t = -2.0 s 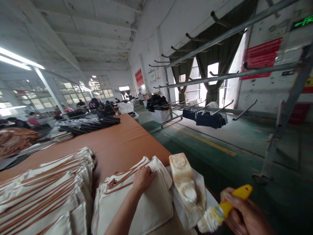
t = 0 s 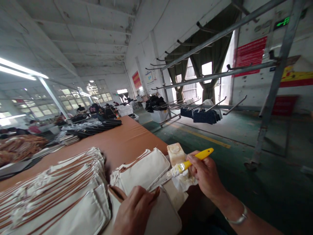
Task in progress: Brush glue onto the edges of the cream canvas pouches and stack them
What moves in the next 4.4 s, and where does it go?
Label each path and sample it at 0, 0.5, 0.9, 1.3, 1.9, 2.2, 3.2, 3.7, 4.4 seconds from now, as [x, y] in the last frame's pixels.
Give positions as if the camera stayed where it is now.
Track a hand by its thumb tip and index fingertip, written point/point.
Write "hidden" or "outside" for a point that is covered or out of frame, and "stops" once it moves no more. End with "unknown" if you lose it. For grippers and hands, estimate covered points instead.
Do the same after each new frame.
yellow-handled glue brush: [189, 163] [178, 180] [183, 181] [222, 152] [200, 160] [195, 166] [189, 178] [174, 171] [183, 164]
cream canvas pouch with brown trim: [147, 215] [132, 225] [137, 222] [147, 163] [145, 193] [145, 201] [151, 208] [154, 215] [157, 220]
left hand: [153, 200]/[157, 198] [152, 218]/[156, 212] [149, 201]/[152, 200] [134, 148]/[133, 150] unknown
right hand: [191, 156]/[190, 162] [174, 176]/[179, 181] [179, 171]/[182, 177] [226, 142]/[224, 149] [199, 153]/[201, 160] [194, 158]/[195, 163] [186, 177]/[185, 179] [171, 169]/[172, 172] [177, 163]/[177, 167]

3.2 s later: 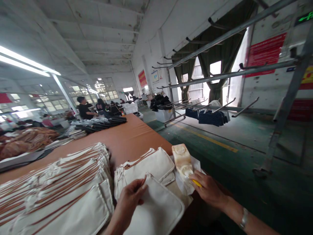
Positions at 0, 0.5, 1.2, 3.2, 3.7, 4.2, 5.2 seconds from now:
yellow-handled glue brush: [195, 181] [182, 174] [191, 167] hidden hidden [207, 169] [189, 177]
cream canvas pouch with brown trim: [154, 209] [158, 214] [160, 219] [85, 204] stops
cream canvas pouch with brown trim: [147, 166] [147, 166] [147, 166] [147, 166] [152, 160] [159, 159] outside
left hand: [148, 184]/[148, 185] [157, 192]/[156, 188] [164, 201]/[165, 199] [153, 155]/[151, 156] [155, 155]/[151, 154] [157, 153]/[157, 153] [166, 210]/[173, 195]
right hand: [192, 180]/[190, 182] [178, 171]/[179, 175] [185, 165]/[184, 169] unknown

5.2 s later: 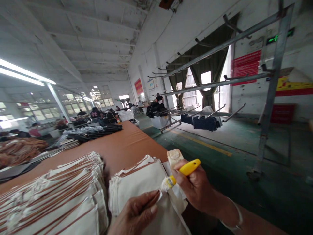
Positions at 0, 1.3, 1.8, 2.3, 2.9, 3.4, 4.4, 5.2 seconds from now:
yellow-handled glue brush: [179, 175] [197, 168] [194, 165] [189, 166] [190, 179] [195, 173] [198, 172] [201, 173]
cream canvas pouch with brown trim: [159, 219] [150, 223] [132, 204] [138, 205] [133, 218] [127, 230] [131, 218] [132, 215]
left hand: [160, 206]/[167, 195] [154, 194]/[153, 196] unknown
right hand: [177, 173]/[178, 179] [196, 160]/[197, 167] [192, 161]/[192, 166] [186, 167]/[185, 170] [189, 182]/[186, 181] [193, 175]/[191, 174] [195, 174]/[193, 172] [197, 174]/[196, 171]

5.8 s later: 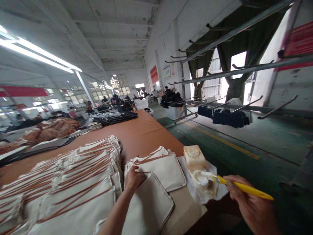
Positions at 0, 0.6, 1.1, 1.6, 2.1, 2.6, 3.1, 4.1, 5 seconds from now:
yellow-handled glue brush: [234, 185] [234, 185] [234, 184] [236, 185] [219, 182] [200, 179] [195, 181] [205, 197] [222, 192]
cream canvas pouch with brown trim: [144, 208] [143, 212] [145, 209] [146, 207] [147, 211] [159, 221] [173, 225] outside outside
left hand: [143, 169]/[141, 168] [137, 192]/[144, 193] unknown

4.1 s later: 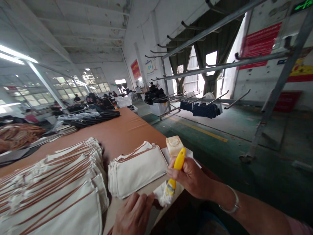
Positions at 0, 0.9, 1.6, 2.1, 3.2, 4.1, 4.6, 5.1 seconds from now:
yellow-handled glue brush: [175, 174] [191, 169] [195, 164] [202, 163] [202, 154] [178, 170] [181, 163] [180, 170]
cream canvas pouch with brown trim: [144, 221] outside [82, 196] stops
cream canvas pouch with brown trim: [140, 170] [140, 170] [140, 170] [145, 162] [150, 169] [155, 203] [159, 215] [156, 214]
left hand: [148, 205]/[153, 196] [68, 207]/[59, 221] [145, 155]/[145, 153] [147, 159]/[147, 153] [157, 157]/[156, 160] [159, 185]/[158, 187] [158, 201]/[156, 203] [156, 193]/[154, 197]
right hand: [169, 169]/[176, 175] [188, 161]/[189, 166] [195, 155]/[196, 161] [203, 154]/[203, 161] [202, 149]/[201, 154] [176, 166]/[175, 169] [180, 154]/[182, 162] [179, 156]/[181, 163]

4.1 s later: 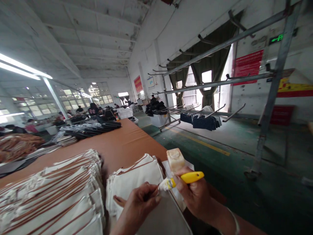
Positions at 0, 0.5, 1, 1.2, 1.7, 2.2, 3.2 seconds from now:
yellow-handled glue brush: [180, 180] [182, 173] [182, 180] [199, 160] [208, 165] [194, 174] [177, 172]
cream canvas pouch with brown trim: [159, 215] [162, 230] [159, 231] [155, 207] [144, 215] [150, 210] [167, 220]
left hand: [162, 197]/[161, 200] [161, 215]/[160, 217] [159, 206]/[157, 210] [155, 176]/[151, 180] [117, 185]/[117, 194] [146, 184]/[141, 189] [163, 201]/[164, 205]
right hand: [178, 176]/[178, 180] [181, 164]/[184, 172] [180, 167]/[183, 174] [201, 152]/[203, 160] [208, 156]/[212, 166] [193, 166]/[195, 174] [173, 170]/[175, 174]

